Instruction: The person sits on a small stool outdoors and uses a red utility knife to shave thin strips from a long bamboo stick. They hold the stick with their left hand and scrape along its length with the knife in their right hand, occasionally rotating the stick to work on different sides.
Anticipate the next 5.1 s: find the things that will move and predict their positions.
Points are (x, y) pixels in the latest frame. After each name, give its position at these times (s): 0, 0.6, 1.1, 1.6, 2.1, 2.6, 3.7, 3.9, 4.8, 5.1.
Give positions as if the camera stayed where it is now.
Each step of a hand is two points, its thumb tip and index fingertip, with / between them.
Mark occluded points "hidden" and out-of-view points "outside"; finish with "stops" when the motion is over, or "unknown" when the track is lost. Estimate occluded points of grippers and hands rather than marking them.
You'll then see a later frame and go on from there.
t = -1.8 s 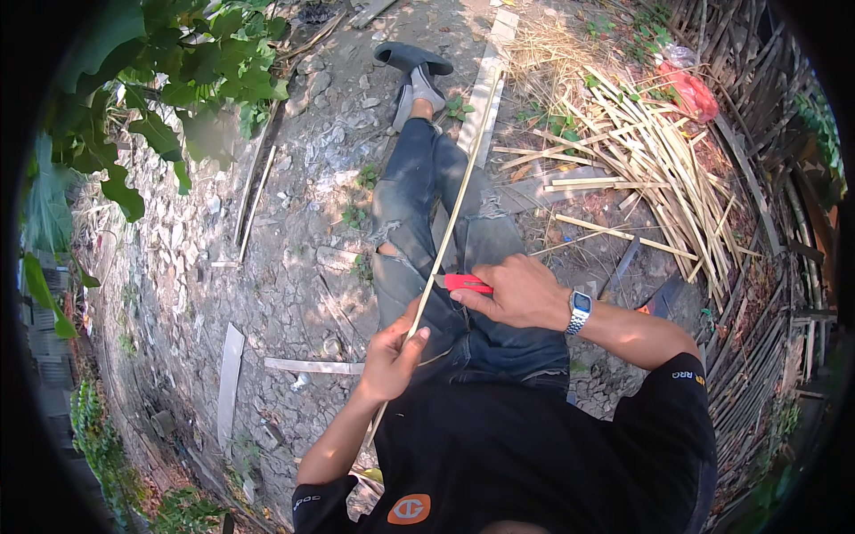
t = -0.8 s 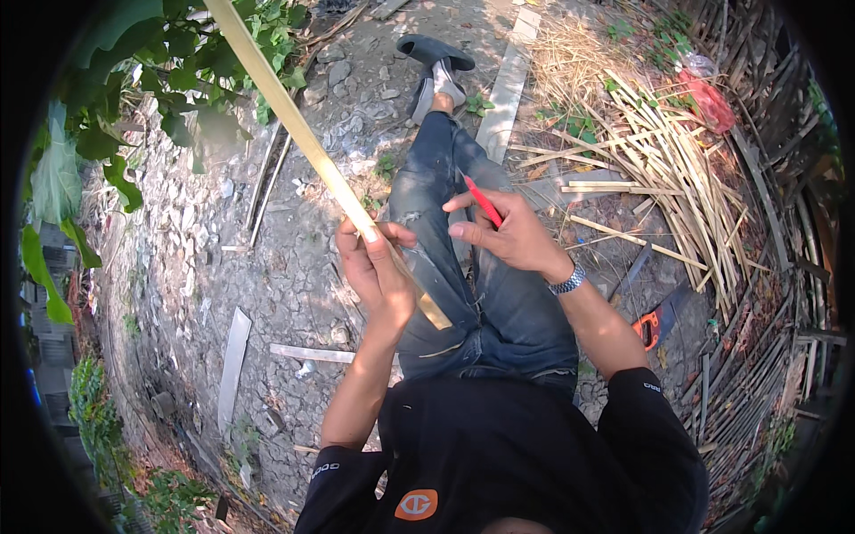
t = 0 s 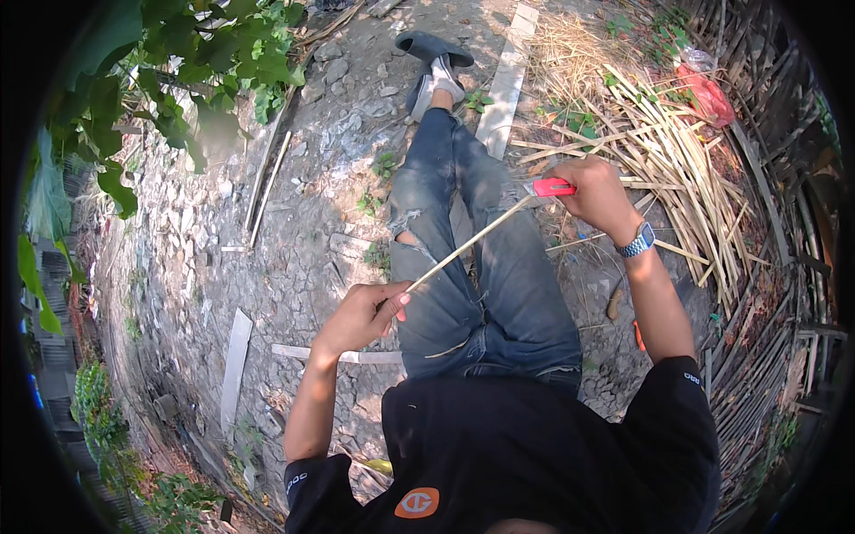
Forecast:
long bamboo strip: (461, 250) (467, 221) (455, 224) (449, 226) (448, 239) (465, 238) (466, 252) (463, 246) (453, 236) (458, 243)
red utility knife: (553, 188) (463, 276) (496, 188) (507, 162) (508, 166) hidden (615, 136) (643, 147) (487, 218) (518, 173)
left hand: (404, 296)/(408, 291) (438, 281)/(449, 287) (427, 279)/(435, 279) (418, 280)/(431, 286) (419, 286)/(428, 287) (426, 291)/(442, 300) (424, 308)/(430, 294) (425, 307)/(428, 292) (441, 280)/(440, 264) (439, 294)/(438, 278)
right hand: (563, 188)/(552, 176) (458, 288)/(477, 278) (492, 196)/(517, 198) (496, 165)/(513, 176) (492, 173)/(519, 173) (516, 161)/(515, 193) (603, 118)/(587, 125) (627, 117)/(612, 124) (474, 237)/(503, 243) (505, 182)/(532, 191)

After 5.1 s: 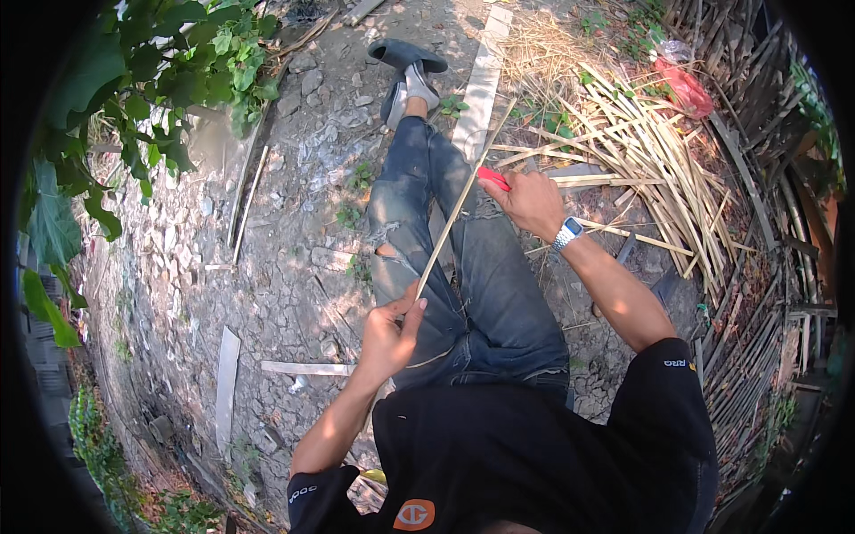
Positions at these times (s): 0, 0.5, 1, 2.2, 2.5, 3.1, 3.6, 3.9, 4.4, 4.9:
long bamboo strip: (436, 254) (438, 252) (439, 254) (424, 249) (434, 253) (434, 267) (430, 268) (430, 264) (436, 264) (430, 280)
red utility knife: (493, 179) (483, 183) (498, 180) (475, 191) (497, 169) (509, 168) (485, 173) (506, 182) (509, 150) (525, 164)
left hand: (420, 306)/(419, 289) (414, 315)/(420, 297) (416, 316)/(420, 302) (398, 322)/(402, 305) (411, 322)/(415, 303) (411, 328)/(413, 305) (395, 333)/(414, 319) (400, 331)/(406, 314) (397, 333)/(412, 319) (392, 348)/(394, 326)
right hand: (480, 189)/(508, 196) (478, 187)/(492, 215) (485, 185)/(514, 188) (466, 193)/(489, 206) (485, 179)/(511, 185) (497, 176)/(526, 171) (490, 174)/(505, 215) (495, 189)/(519, 200) (514, 149)/(523, 186) (517, 169)/(545, 172)

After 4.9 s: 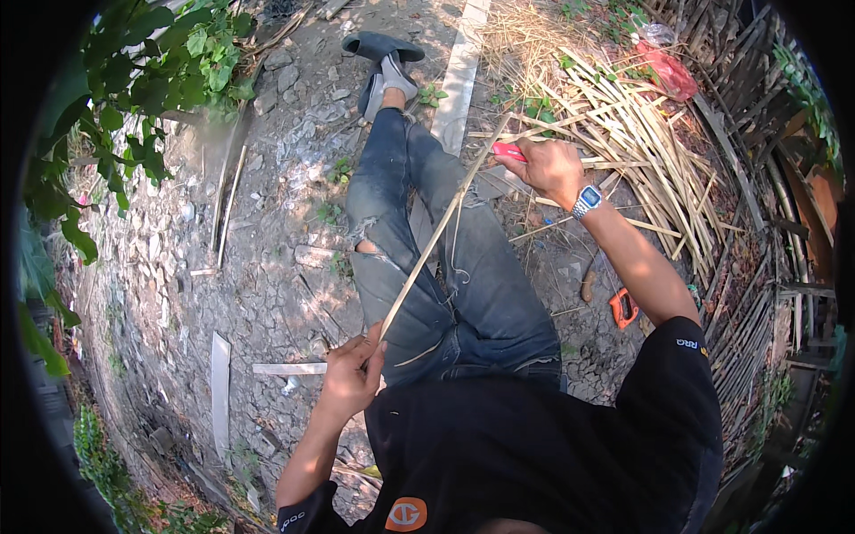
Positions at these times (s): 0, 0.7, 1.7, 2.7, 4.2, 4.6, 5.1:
long bamboo strip: (414, 275) (402, 269) (419, 236) (413, 246) (409, 247) (385, 251) (410, 258)
red utility knife: (508, 152) (540, 119) (451, 255) (429, 259) (439, 229) (558, 112) (485, 162)
left hand: (379, 346)/(379, 324) (358, 347)/(358, 328) (394, 295)/(397, 280) (392, 304)/(405, 294) (391, 306)/(393, 294) (363, 326)/(370, 314) (381, 326)/(388, 314)
right hand: (500, 157)/(529, 159) (533, 118)/(553, 137) (444, 263)/(472, 263) (425, 266)/(455, 259) (432, 240)/(462, 228) (554, 116)/(557, 130) (475, 168)/(503, 185)

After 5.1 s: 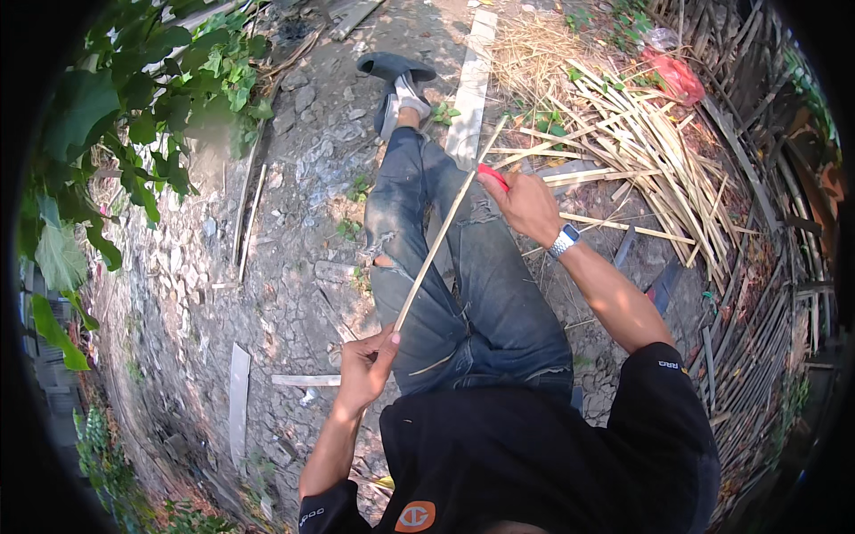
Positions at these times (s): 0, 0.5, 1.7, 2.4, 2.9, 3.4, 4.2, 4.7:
long bamboo strip: (423, 271) (420, 267) (433, 281) (441, 286) (420, 269) (410, 281) (419, 302) (424, 255)
red utility knife: (493, 178) (453, 259) (570, 122) (580, 138) (478, 219) (579, 123) (595, 116) (523, 148)
left hand: (396, 336)/(403, 325) (395, 336)/(397, 321) (383, 360)/(384, 341) (385, 365)/(394, 356) (376, 353)/(393, 354) (363, 378)/(384, 381) (360, 393)/(376, 392) (389, 346)/(389, 330)
right hand: (484, 183)/(512, 198) (451, 260)/(482, 252) (566, 124)/(576, 156) (573, 134)/(583, 163) (472, 231)/(500, 233) (573, 126)/(581, 150) (592, 114)/(598, 146) (492, 157)/(494, 169)

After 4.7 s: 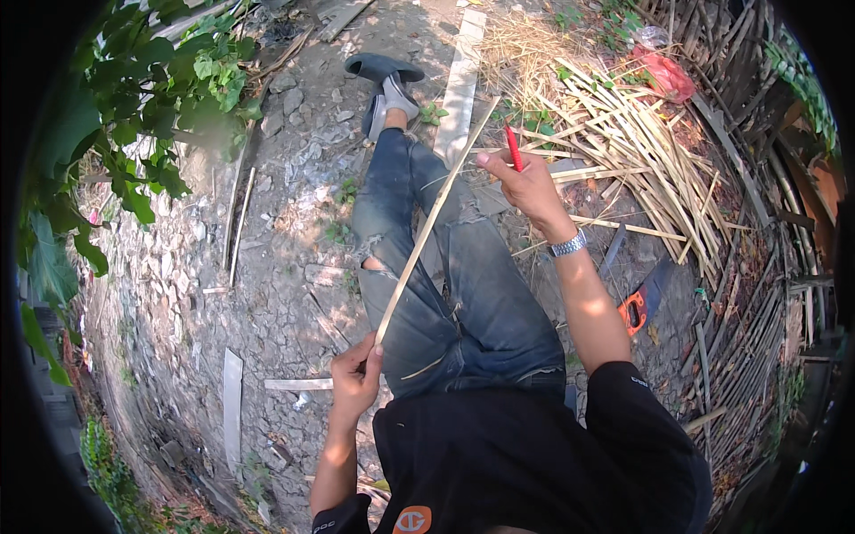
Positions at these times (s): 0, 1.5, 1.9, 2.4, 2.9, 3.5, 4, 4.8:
long bamboo strip: (414, 256) (303, 188) (386, 280) (424, 217) (478, 240) (449, 182) (493, 234) (441, 220)
red utility knife: (513, 148) (493, 231) (557, 195) (524, 191) (528, 170) (489, 247) (570, 149) (477, 177)
left hand: (379, 349)/(379, 333) (389, 228)/(398, 207) (271, 304)/(350, 288) (398, 305)/(407, 293) (440, 321)/(452, 304) (431, 280)/(437, 259) (447, 354)/(459, 333) (420, 313)/(429, 291)
right hand: (482, 157)/(484, 169) (466, 242)/(470, 229) (539, 202)/(539, 197) (510, 201)/(523, 201) (517, 172)/(535, 192) (478, 254)/(500, 254) (562, 142)/(574, 173) (465, 185)/(500, 197)

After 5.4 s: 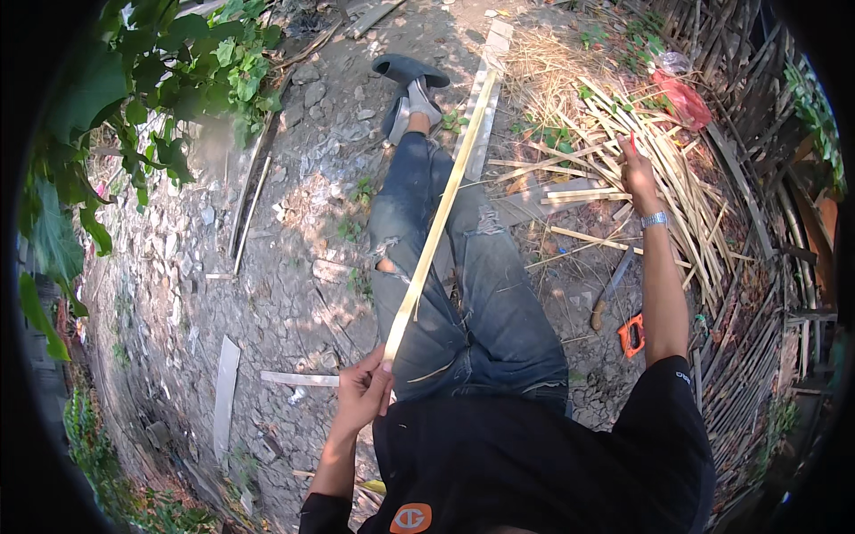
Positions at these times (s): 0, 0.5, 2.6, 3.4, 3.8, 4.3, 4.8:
long bamboo strip: (429, 250) (465, 219) (442, 198) (429, 255) (421, 223) (432, 219) (436, 217)
red utility knife: (632, 140) (521, 149) (469, 256) (553, 146) (456, 269) stops
left hand: (390, 363)/(397, 343) (425, 344)/(424, 320) (423, 305)/(410, 271) (407, 355)/(414, 327) (395, 318)/(419, 292) (406, 317)/(426, 292) (410, 319)/(424, 290)
right hand: (623, 138)/(616, 164) (491, 161)/(491, 177) (459, 269)/(481, 252) (552, 155)/(549, 175) (450, 286)/(485, 273) (454, 282)/(490, 269) (460, 281)/(488, 262)

